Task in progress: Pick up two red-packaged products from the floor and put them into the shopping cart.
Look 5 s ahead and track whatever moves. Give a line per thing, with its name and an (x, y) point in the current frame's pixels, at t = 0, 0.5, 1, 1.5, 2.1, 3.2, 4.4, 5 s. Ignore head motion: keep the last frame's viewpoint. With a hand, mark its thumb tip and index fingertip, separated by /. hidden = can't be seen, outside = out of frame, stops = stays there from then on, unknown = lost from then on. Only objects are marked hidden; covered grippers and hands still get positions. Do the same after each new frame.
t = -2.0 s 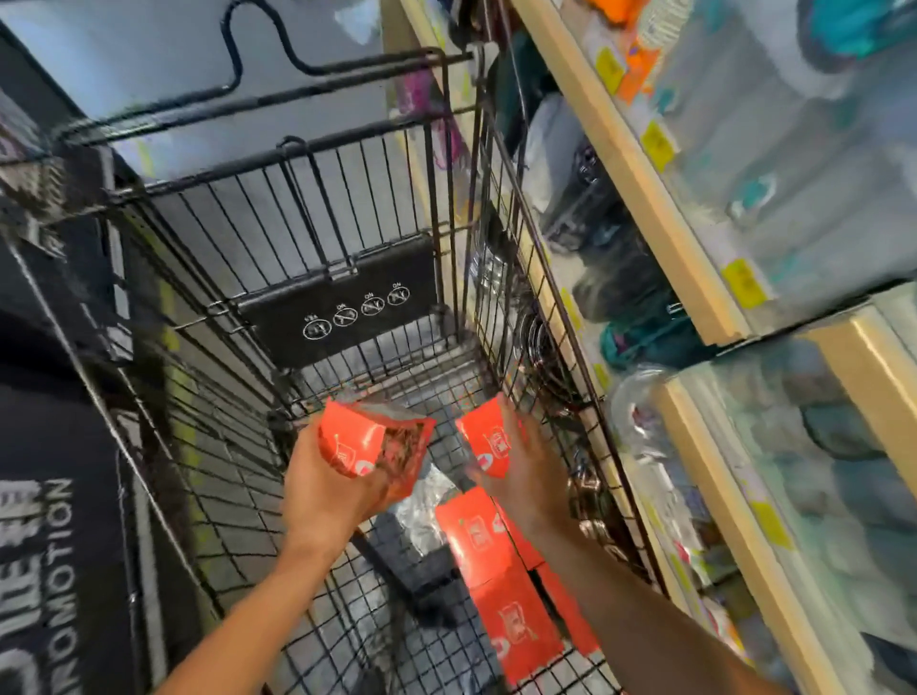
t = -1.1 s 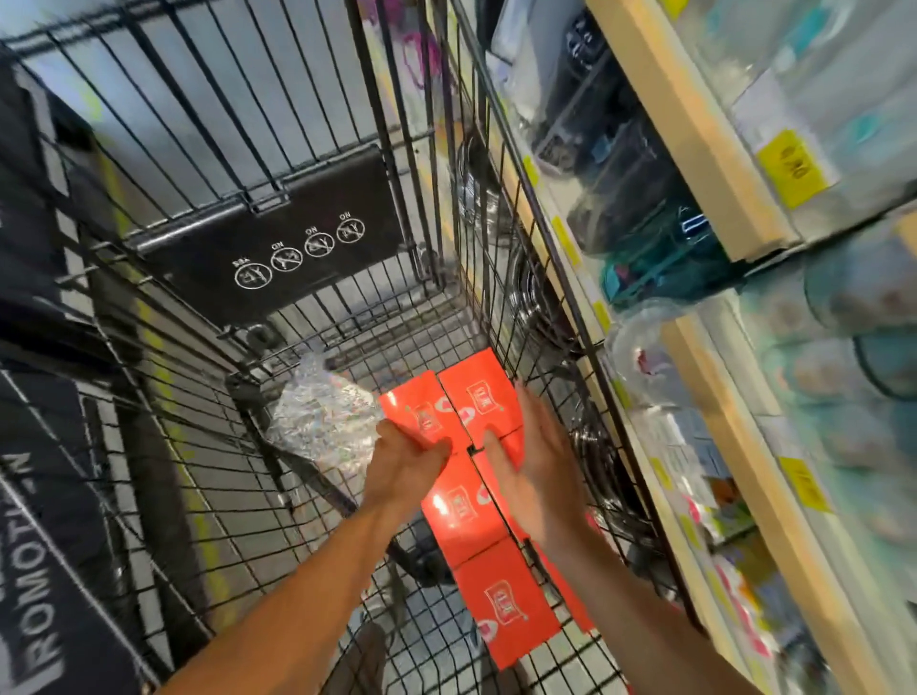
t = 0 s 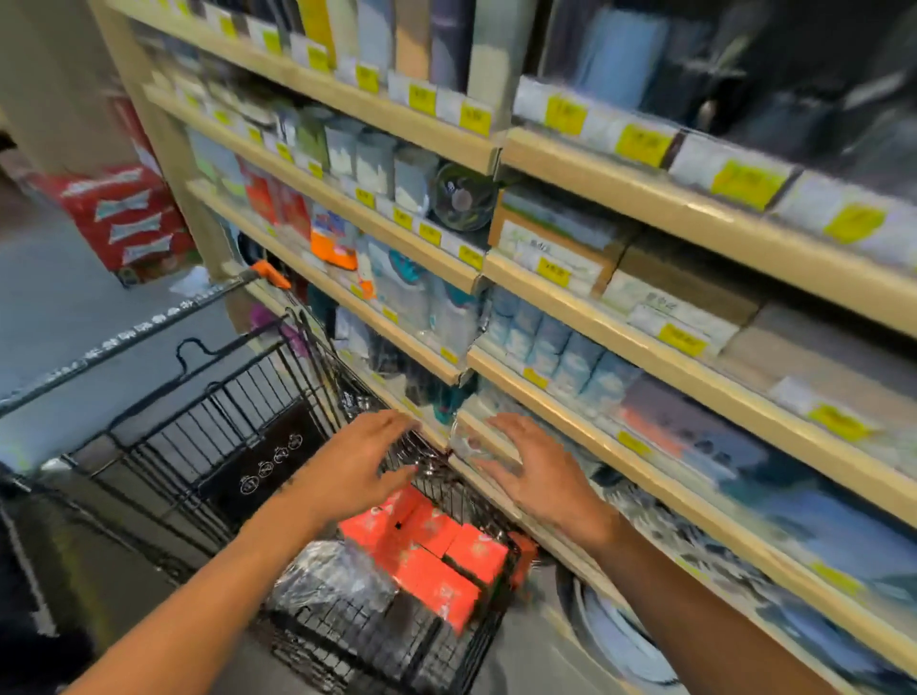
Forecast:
left hand: (417, 467)/(416, 425) (640, 585)/(620, 487) outside outside unknown
right hand: (479, 457)/(487, 420) (689, 610)/(699, 512) outside unknown

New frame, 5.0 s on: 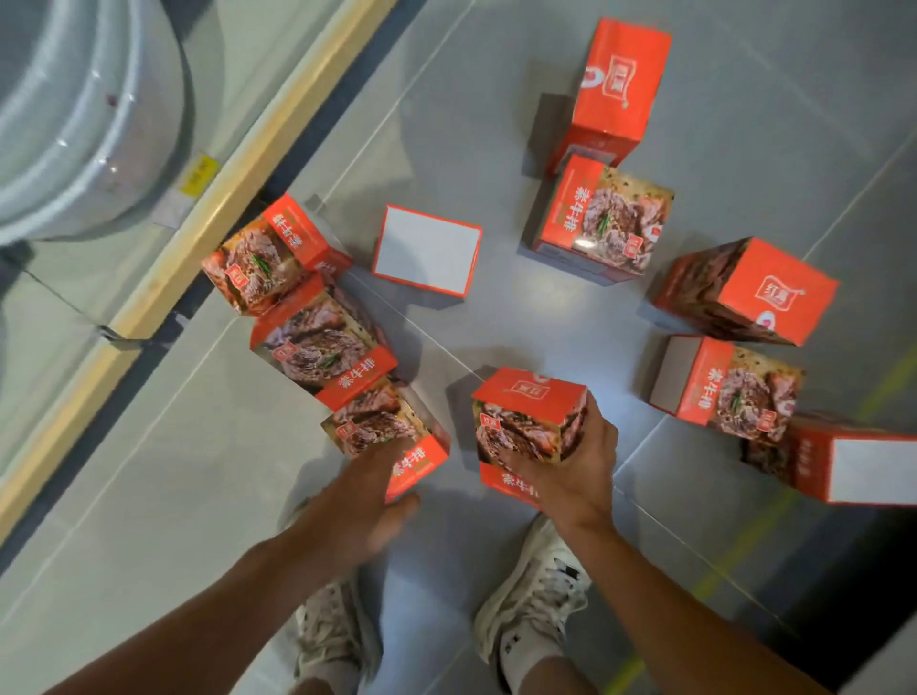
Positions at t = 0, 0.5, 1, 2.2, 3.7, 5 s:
red snack box: (529, 433) (511, 391) (487, 377) hidden hidden hidden
left hand: (419, 497)/(417, 445) (338, 387)/(280, 367) (341, 353)/(294, 333) unknown
right hand: (497, 457)/(572, 392) (486, 440)/(550, 348) (471, 421)/(524, 331) unknown

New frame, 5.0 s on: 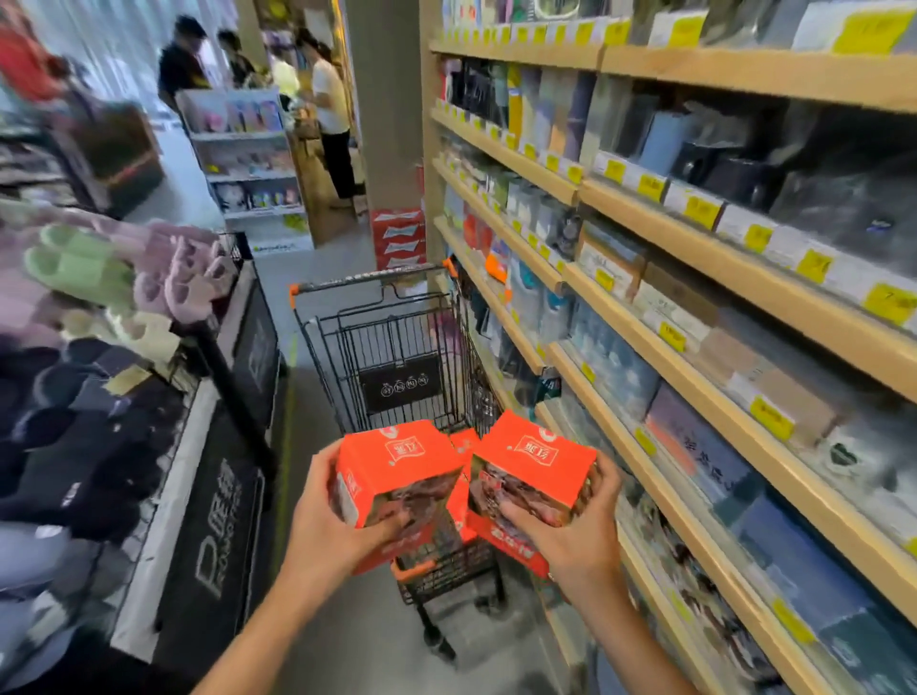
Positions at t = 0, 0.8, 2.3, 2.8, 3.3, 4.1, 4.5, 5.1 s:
red snack box: (397, 487) (394, 459) (401, 470) (418, 461) (441, 470) (447, 460) (447, 460) hidden
red snack box: (530, 484) (456, 391) (453, 416) (452, 414) (461, 411) (461, 411) hidden hidden
left hand: (413, 522)/(367, 443) (389, 413)/(356, 378) (399, 422)/(386, 394) (425, 418)/(402, 410) (441, 430)/(435, 435) (426, 321)/(439, 305) (503, 366)/(534, 335) (605, 502)/(697, 504)
right hand: (500, 510)/(581, 450) (445, 411)/(479, 374) (447, 428)/(465, 413) (448, 433)/(468, 419) (452, 422)/(470, 416) (463, 340)/(482, 328) (538, 395)/(571, 375) (670, 605)/(784, 631)

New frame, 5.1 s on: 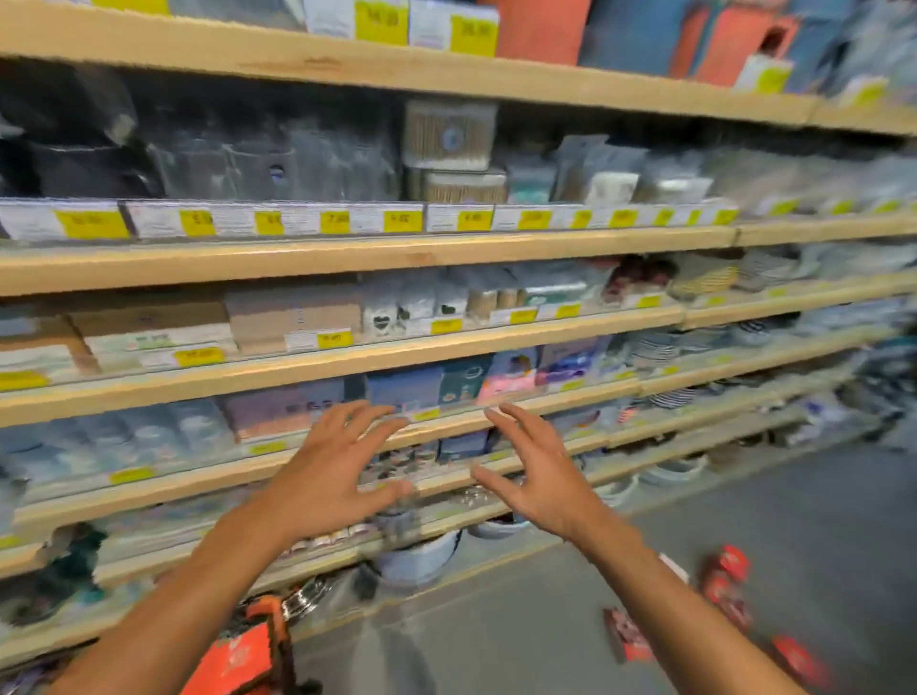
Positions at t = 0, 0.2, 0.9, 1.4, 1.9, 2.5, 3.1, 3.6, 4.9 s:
red snack box: hidden hidden (616, 539) (616, 539) (616, 539) (616, 539) (616, 539) (616, 539) (644, 546)
red snack box: (673, 569) (673, 569) (673, 569) (673, 569) (673, 569) (673, 569) (673, 569) (673, 569) (699, 575)
left hand: (408, 484)/(407, 416) (481, 497)/(482, 435) (863, 590)/(848, 513) outside (853, 480)/(843, 452) (806, 454)/(794, 438) (673, 530)/(671, 503) (636, 575)/(634, 548) (652, 558)/(643, 532)
right hand: (477, 464)/(488, 406) (552, 517)/(579, 450) outside outside outside (862, 502)/(870, 477) (729, 539)/(738, 513) (659, 565)/(670, 536) (700, 583)/(712, 565)

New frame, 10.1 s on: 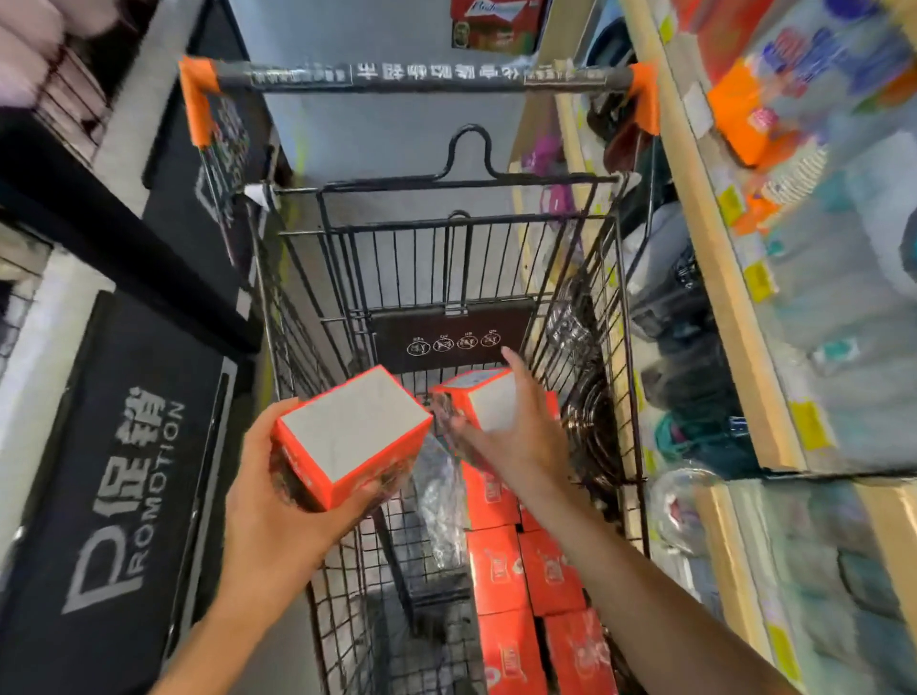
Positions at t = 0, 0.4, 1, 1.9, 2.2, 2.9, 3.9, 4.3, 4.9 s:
red snack box: (351, 441) (355, 419) (360, 391) (400, 455) (416, 459) (416, 459) hidden hidden hidden
red snack box: (477, 407) (443, 420) (453, 427) (453, 427) (453, 427) hidden hidden hidden hidden
right hand: (447, 414)/(505, 350) (424, 423)/(456, 389) (468, 421)/(500, 390) (487, 444)/(513, 406) (507, 477)/(531, 426) outside unknown

